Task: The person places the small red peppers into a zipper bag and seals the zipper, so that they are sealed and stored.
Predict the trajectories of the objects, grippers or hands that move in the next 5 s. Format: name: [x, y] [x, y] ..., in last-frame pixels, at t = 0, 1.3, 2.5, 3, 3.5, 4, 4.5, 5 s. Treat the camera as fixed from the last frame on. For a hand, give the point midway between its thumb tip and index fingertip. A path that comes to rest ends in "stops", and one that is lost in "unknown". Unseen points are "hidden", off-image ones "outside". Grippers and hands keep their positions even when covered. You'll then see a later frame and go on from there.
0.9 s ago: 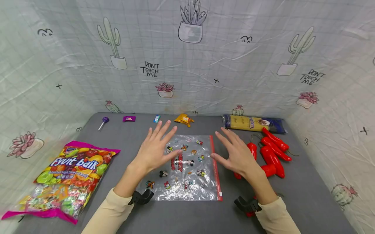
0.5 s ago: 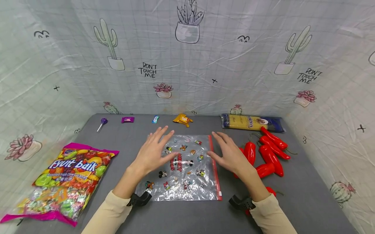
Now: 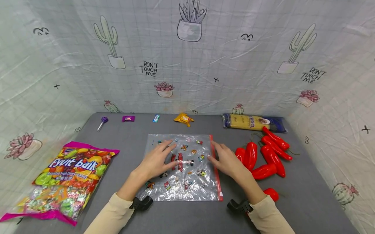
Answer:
clear zipper bag with cartoon print: [182, 168] [181, 166] [180, 163] stops
small red pepper: [270, 195] [270, 195] [270, 195] [270, 195] [270, 195] [270, 195] [270, 195] [265, 203]
right hand: [209, 150] [208, 157] [212, 148] [210, 152] [216, 150] [249, 169] [267, 198] [265, 199]

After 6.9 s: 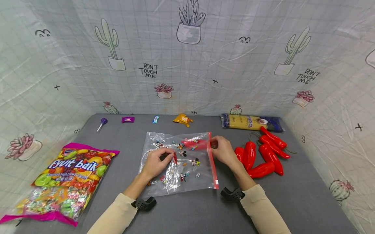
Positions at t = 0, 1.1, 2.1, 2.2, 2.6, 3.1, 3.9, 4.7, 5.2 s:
small red pepper: [196, 144] [175, 139] stops
small red pepper: [239, 155] [239, 155] [232, 158] [230, 157] [226, 156] [221, 150] [218, 146] [202, 144] [206, 143]
right hand: [208, 145] [222, 141] [236, 152] [235, 152] [233, 154] [229, 151] [227, 146] [209, 145] [217, 142]

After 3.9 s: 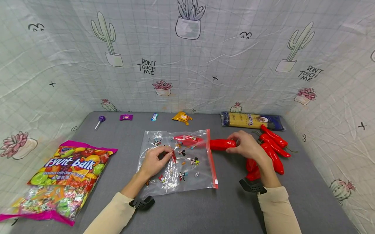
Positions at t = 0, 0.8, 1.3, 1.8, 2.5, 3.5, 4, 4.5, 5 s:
small red pepper: [218, 145] [201, 143] [206, 142] [206, 143] [202, 144] [187, 150] stops
right hand: [227, 145] [208, 143] [217, 141] [218, 141] [212, 141] [201, 150] [224, 138] [243, 136] [252, 141]

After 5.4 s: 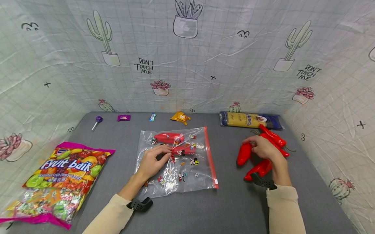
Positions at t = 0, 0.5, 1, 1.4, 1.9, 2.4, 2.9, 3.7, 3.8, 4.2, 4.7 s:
small red pepper: [244, 153] [229, 147] [216, 153] [201, 154] [189, 156] [186, 163] stops
small red pepper: [267, 139] [267, 139] [267, 139] [267, 139] [267, 139] [267, 139] [267, 139] [267, 139] [267, 139] [267, 157] [266, 152]
right hand: [248, 147] [238, 147] [225, 151] [212, 154] [202, 159] [204, 155] [226, 140] [258, 139] [257, 140] [256, 144] [256, 139]

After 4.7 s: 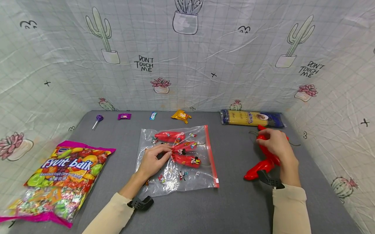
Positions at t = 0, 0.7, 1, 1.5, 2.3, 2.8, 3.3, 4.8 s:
small red pepper: [267, 151] [247, 138] [235, 139] [220, 143] [201, 152] [187, 155] [185, 157] [185, 157]
right hand: [257, 137] [250, 128] [241, 132] [228, 135] [212, 150] [199, 155] [201, 153] [267, 165]

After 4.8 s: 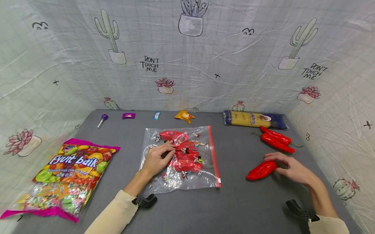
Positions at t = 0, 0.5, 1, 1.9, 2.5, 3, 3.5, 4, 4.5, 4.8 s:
small red pepper: [262, 171] [256, 164] [238, 162] [220, 167] [215, 168] [200, 167] [194, 166] stops
right hand: [269, 165] [263, 165] [247, 162] [228, 163] [223, 162] [211, 167] [207, 169] [223, 154] [251, 137] [269, 132]

